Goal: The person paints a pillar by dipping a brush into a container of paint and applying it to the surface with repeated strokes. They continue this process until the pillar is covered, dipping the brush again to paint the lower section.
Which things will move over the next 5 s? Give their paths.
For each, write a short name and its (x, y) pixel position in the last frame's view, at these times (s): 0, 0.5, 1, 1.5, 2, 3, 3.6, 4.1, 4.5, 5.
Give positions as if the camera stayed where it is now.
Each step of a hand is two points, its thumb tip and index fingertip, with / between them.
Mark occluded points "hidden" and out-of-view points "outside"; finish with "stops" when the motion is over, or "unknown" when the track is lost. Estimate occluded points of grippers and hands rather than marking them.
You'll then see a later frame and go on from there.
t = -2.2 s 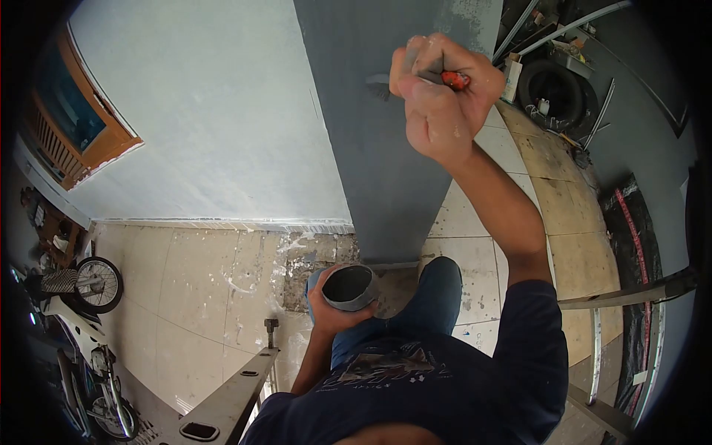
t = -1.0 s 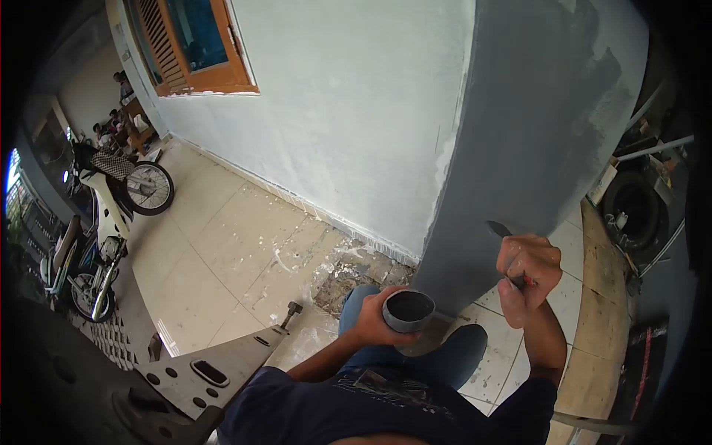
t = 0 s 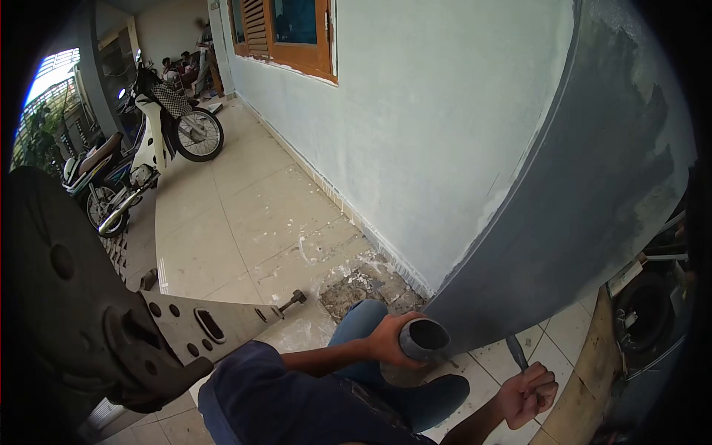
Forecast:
small gray paint cup: (424, 339) (428, 355) (432, 362) (430, 369) (434, 366) (489, 362) (516, 348) (504, 336) (473, 342) (455, 342)
paintbrush with orange-tipped handle: (523, 363) (472, 366) (461, 367) (462, 385) (458, 386) (532, 389) (569, 364) (623, 307) (571, 345) (531, 346)
left hand: (421, 364)/(428, 320) (421, 376)/(437, 335) (423, 382)/(445, 342) (421, 387)/(446, 346) (428, 387)/(451, 348) (479, 387)/(504, 346) (505, 374)/(523, 337) (499, 361)/(509, 325) (472, 367)/(484, 331) unknown
right hand: (530, 398)/(532, 400) (510, 402)/(508, 402) (473, 374)/(480, 383) (446, 381)/(469, 383) (445, 398)/(460, 375) (536, 400)/(543, 392) (575, 375)/(580, 365) (620, 323)/(633, 307) (560, 368)/(581, 347) (525, 362)/(537, 350)

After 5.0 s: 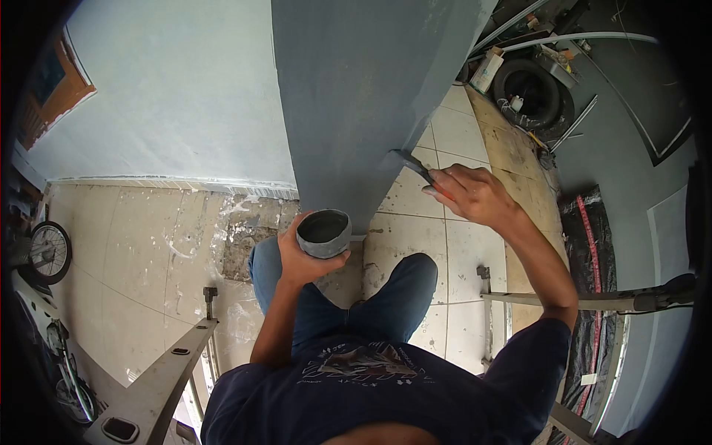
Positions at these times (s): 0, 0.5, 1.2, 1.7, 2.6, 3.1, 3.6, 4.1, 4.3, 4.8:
small gray paint cup: (339, 225) (323, 236) (322, 250) (326, 246) (316, 255) (310, 253) (323, 229) (333, 230) (335, 230) (320, 244)
paintbrush with orange-tipped handle: (424, 174) (526, 38) (425, 170) (529, 47) (430, 108) (500, 6) hidden hidden hidden hidden
right hand: (432, 193)/(434, 173) (525, 64)/(545, 40) (431, 190)/(439, 175) (534, 80)/(556, 57) (443, 137)/(450, 112) (505, 55)/(537, 8) unknown

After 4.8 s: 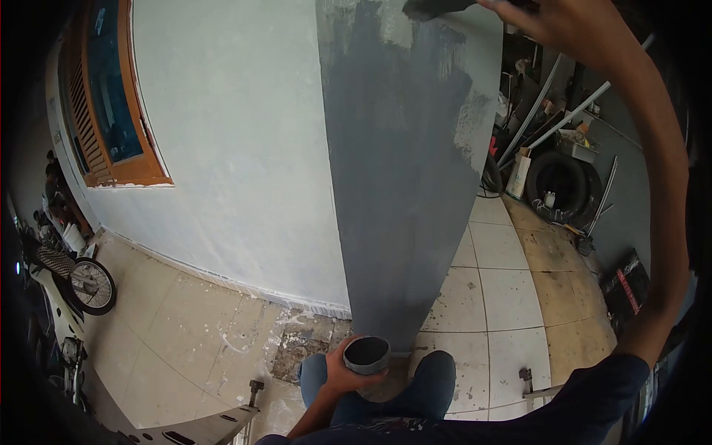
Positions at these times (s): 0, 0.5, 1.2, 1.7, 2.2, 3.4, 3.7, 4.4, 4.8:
small gray paint cup: (367, 355) (366, 362) (361, 366) (350, 364) (357, 368) (359, 369) (360, 374) (360, 380) (356, 379)
paintbrush with orange-tipped handle: (458, 3) outside (451, 201) (450, 292) (474, 142) (408, 309) (414, 322) (417, 320) (449, 295)
left hand: (385, 371)/(365, 338) (385, 377)/(363, 344) (381, 382)/(361, 348) (369, 380)/(351, 348) (375, 383)/(358, 349) (374, 384)/(360, 353) (375, 387)/(360, 358) (373, 392)/(358, 365) (370, 390)/(356, 364)
right hand: (505, 9)/(535, 6) outside outside (461, 304)/(470, 293) (488, 160)/(506, 153) (429, 321)/(420, 309) (427, 332)/(423, 323) (430, 330)/(425, 322) (452, 308)/(461, 303)

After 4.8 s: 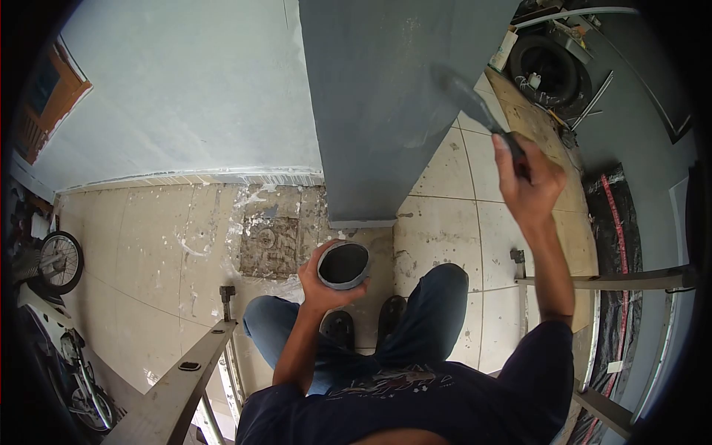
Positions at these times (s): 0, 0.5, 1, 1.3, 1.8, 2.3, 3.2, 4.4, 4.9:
small gray paint cup: (344, 266) (325, 264) (318, 265) (317, 269) (316, 274) (327, 274) (335, 307) (362, 319) (364, 324)
paintbrush with orange-tipped handle: (489, 120) (362, 182) (440, 192) (354, 196) (432, 186) (489, 127) (448, 168) (442, 134) (444, 112)
left hand: (366, 280)/(340, 241) (348, 275)/(321, 241) (343, 276)/(315, 241) (341, 279)/(312, 244) (339, 283)/(309, 247) (350, 286)/(320, 249) (367, 320)/(329, 275) (383, 333)/(352, 288) (385, 340)/(356, 292)
right hand: (495, 140)/(508, 134) (366, 195)/(377, 192) (436, 203)/(444, 204) (359, 205)/(369, 201) (434, 199)/(444, 194) (495, 151)/(505, 130) (457, 192)/(460, 172) (458, 160)/(456, 144) (456, 126)/(454, 114)

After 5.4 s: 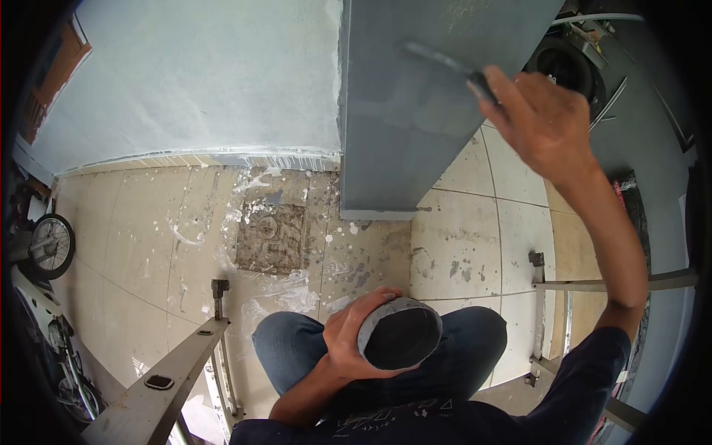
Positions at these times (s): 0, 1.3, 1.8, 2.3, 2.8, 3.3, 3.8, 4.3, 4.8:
small gray paint cup: (399, 335) (403, 328) (401, 334) (397, 332) (398, 318) (394, 284) (395, 257) (391, 261) (420, 201)
paintbrush with orange-tipped handle: (467, 73) outside (422, 94) (399, 117) (409, 98) (497, 47) hidden (539, 94) (579, 52)
left hand: (424, 357)/(387, 291) (424, 350)/(392, 286) (421, 355)/(389, 295) (421, 359)/(384, 291) (419, 341)/(388, 279) (422, 305)/(390, 251) (421, 281)/(391, 231) (419, 283)/(387, 231) (452, 231)/(418, 159)
right hand: (484, 98)/(490, 74) (529, 14)/outside (444, 118)/(444, 93) (420, 139)/(421, 117) (448, 122)/(435, 99) (538, 90)/(534, 58) unknown

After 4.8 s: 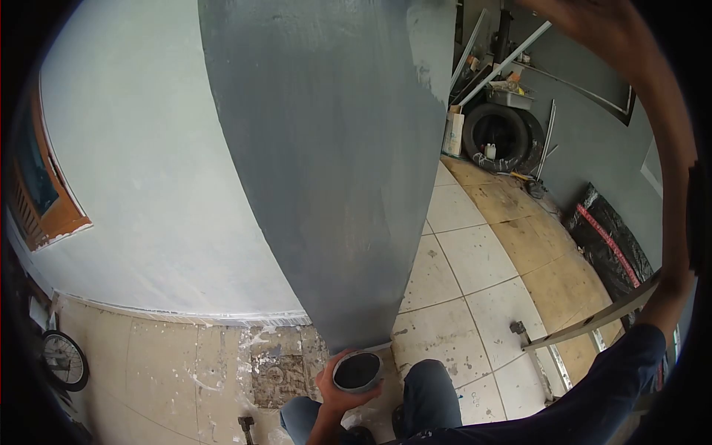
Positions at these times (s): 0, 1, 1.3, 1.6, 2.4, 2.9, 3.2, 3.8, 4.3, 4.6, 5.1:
small gray paint cup: (358, 373) (344, 385) (342, 389) (352, 394) (375, 401) (376, 404) (361, 403) (355, 375) (349, 352) (354, 345) (353, 339)
paintbrush with orange-tipped handle: (434, 261) (478, 165) outside (483, 178) (455, 244) (459, 102) (420, 273) (423, 225) (446, 110) (419, 152) outside
left hand: (383, 381)/(351, 351) (375, 396)/(336, 363) (373, 399)/(335, 368) (383, 405)/(344, 373) (402, 412)/(369, 384) (395, 416)/(354, 388) (389, 417)/(347, 388) (380, 388)/(341, 361) (376, 371)/(335, 334) (382, 364)/(341, 329) (385, 353)/(348, 319)
right hand: outside (524, 177)/(518, 148) (545, 1)/outside (525, 183)/(522, 168) (487, 243)/(488, 240) (497, 126)/(492, 93) (442, 275)/(438, 262) (441, 233)/(460, 217) (480, 133)/(511, 119) (443, 161)/(477, 140) outside

